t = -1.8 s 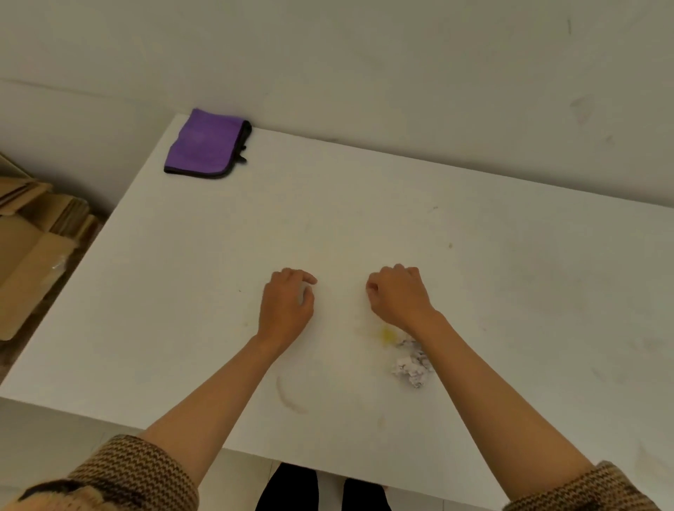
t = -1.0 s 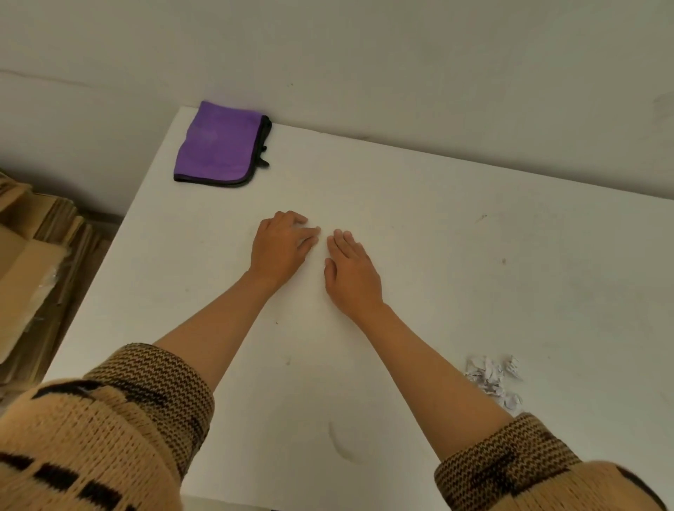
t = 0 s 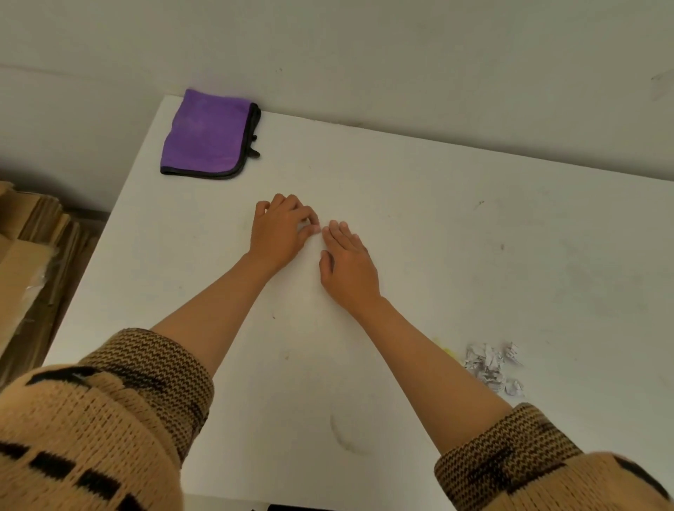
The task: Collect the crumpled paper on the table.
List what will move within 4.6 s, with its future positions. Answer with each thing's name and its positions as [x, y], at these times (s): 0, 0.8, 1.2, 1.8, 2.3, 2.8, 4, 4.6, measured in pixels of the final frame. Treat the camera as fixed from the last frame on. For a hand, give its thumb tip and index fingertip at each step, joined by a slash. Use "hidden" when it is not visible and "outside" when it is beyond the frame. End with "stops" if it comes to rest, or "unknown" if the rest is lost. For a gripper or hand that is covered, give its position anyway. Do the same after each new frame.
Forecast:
left hand: [317, 223]/[313, 223] [310, 231]/[315, 222] [314, 227]/[313, 226] [315, 227]/[311, 227] [310, 223]/[304, 230] [288, 244]/[307, 238] [440, 365]/[441, 359] [451, 370]/[455, 342]
right hand: [327, 249]/[329, 224] [328, 250]/[330, 224] [329, 251]/[330, 224] [329, 251]/[330, 223] [328, 251]/[329, 224] [327, 252]/[325, 228] [445, 352]/[442, 342] [504, 376]/[499, 339]

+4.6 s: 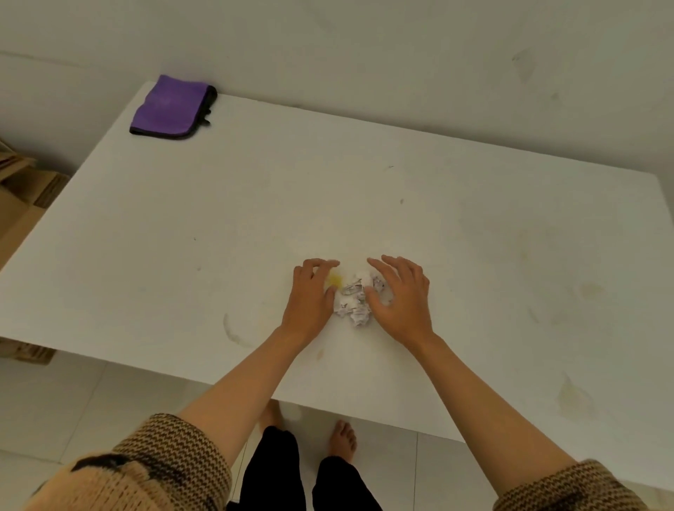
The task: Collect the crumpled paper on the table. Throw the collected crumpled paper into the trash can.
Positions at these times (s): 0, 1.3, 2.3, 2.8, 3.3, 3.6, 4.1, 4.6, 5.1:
crumpled white paper scraps: [360, 299] [382, 278] [461, 276] [577, 303] outside outside outside [640, 348] [620, 361]
small yellow paper scrap: [335, 281] [318, 281] hidden hidden hidden outside outside outside outside
left hand: [332, 287]/[337, 264] [320, 283]/[321, 275] [433, 261]/[426, 270] [563, 274]/[547, 280] outside outside outside outside outside
right hand: [367, 286]/[370, 259] [371, 278]/[365, 271] [479, 243]/[467, 263] [606, 275]/[594, 293] outside outside outside [665, 327]/[662, 327] outside

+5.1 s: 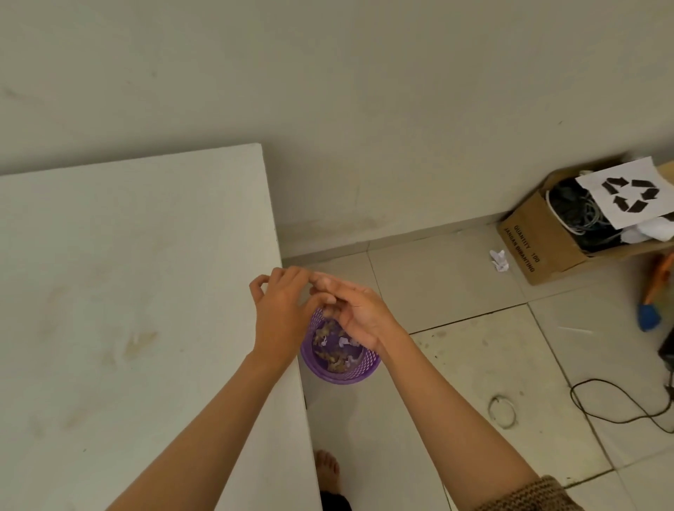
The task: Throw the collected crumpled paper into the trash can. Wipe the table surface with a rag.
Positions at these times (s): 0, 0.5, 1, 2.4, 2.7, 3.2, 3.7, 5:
small yellow paper scrap: [335, 297] [353, 318] hidden hidden hidden hidden hidden hidden
left hand: [330, 291]/[316, 289] [310, 294]/[284, 259] [314, 308]/[303, 276] outside outside outside outside outside
right hand: [325, 285]/[311, 281] [358, 315]/[353, 311] [350, 325]/[357, 301] outside outside outside outside outside

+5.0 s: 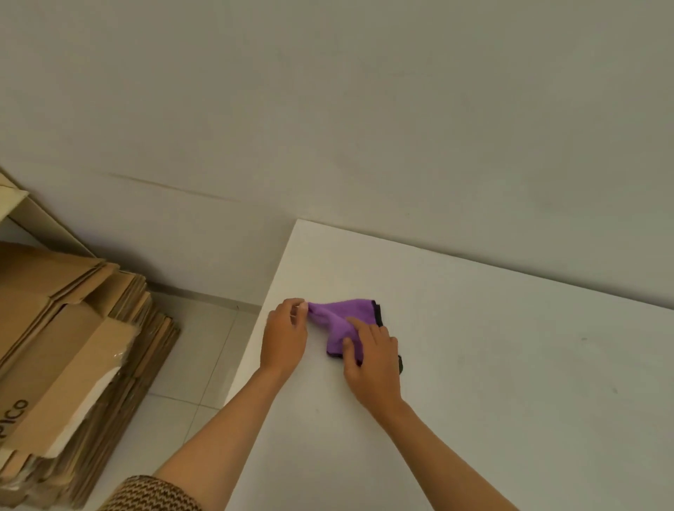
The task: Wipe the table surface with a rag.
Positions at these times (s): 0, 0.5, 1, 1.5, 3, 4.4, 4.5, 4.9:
purple rag with black trim: [353, 329] [399, 332] [329, 295] [509, 311] [514, 404] [422, 363] [448, 362] [284, 423]
left hand: [302, 303]/[306, 302] [304, 323]/[311, 310] [313, 297]/[303, 279] [325, 307]/[310, 289] outside/[302, 500] outside outside/[204, 507] [253, 469]/[236, 431]
right hand: [347, 339]/[348, 327] [382, 344]/[386, 321] [316, 315]/[315, 286] [495, 306]/[508, 298] [511, 429]/[515, 411] [404, 385]/[418, 358] [431, 373]/[431, 365] [279, 471]/[265, 423]

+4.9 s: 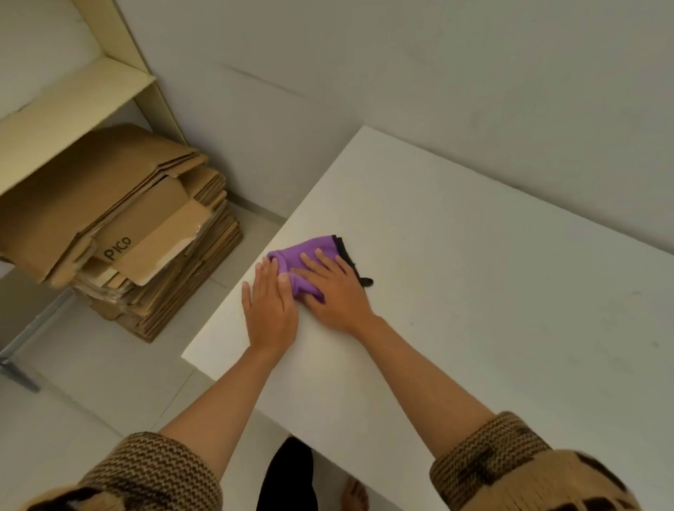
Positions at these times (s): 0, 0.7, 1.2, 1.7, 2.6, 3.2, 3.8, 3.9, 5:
purple rag with black trim: [312, 267] [368, 183] [534, 236] [561, 316] [417, 368] [597, 400] [487, 335] [536, 339] [530, 214]
left hand: [281, 275]/[274, 256] [349, 207]/[342, 189] [362, 226]/[358, 208] [361, 303]/[362, 275] [276, 373]/[269, 343] [432, 377]/[431, 340] [528, 371]/[501, 323] [558, 362]/[560, 333] [556, 219]/[537, 197]
right hand: [300, 291]/[297, 264] [360, 201]/[362, 192] [525, 235]/[539, 246] [534, 319]/[557, 309] [403, 391]/[415, 362] [574, 407]/[577, 393] [584, 418]/[588, 387] [580, 422]/[581, 389] outside

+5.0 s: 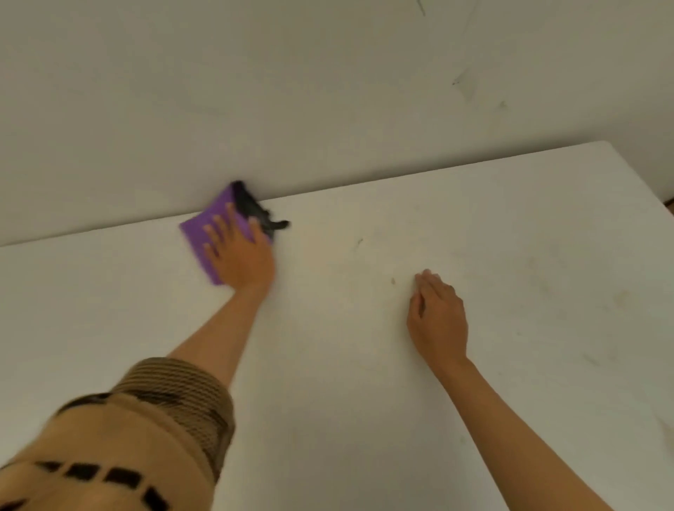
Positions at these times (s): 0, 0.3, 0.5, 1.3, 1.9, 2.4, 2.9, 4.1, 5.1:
purple rag with black trim: [227, 234] [302, 214] [379, 232] [400, 370] [308, 434] outside [436, 502] [512, 501] [397, 333]
left hand: [251, 224]/[224, 212] [329, 214]/[309, 196] [401, 239]/[385, 212] [431, 373]/[400, 337] [363, 433]/[315, 400] outside [465, 507]/[437, 467] outside/[465, 460] [297, 350]/[296, 319]
right hand: [421, 294]/[420, 277] [419, 293]/[418, 279] [421, 293]/[418, 280] [465, 370]/[455, 343] [517, 437]/[500, 402] [488, 464]/[468, 428] [498, 471]/[482, 429] [503, 507]/[489, 447] [381, 359]/[368, 323]

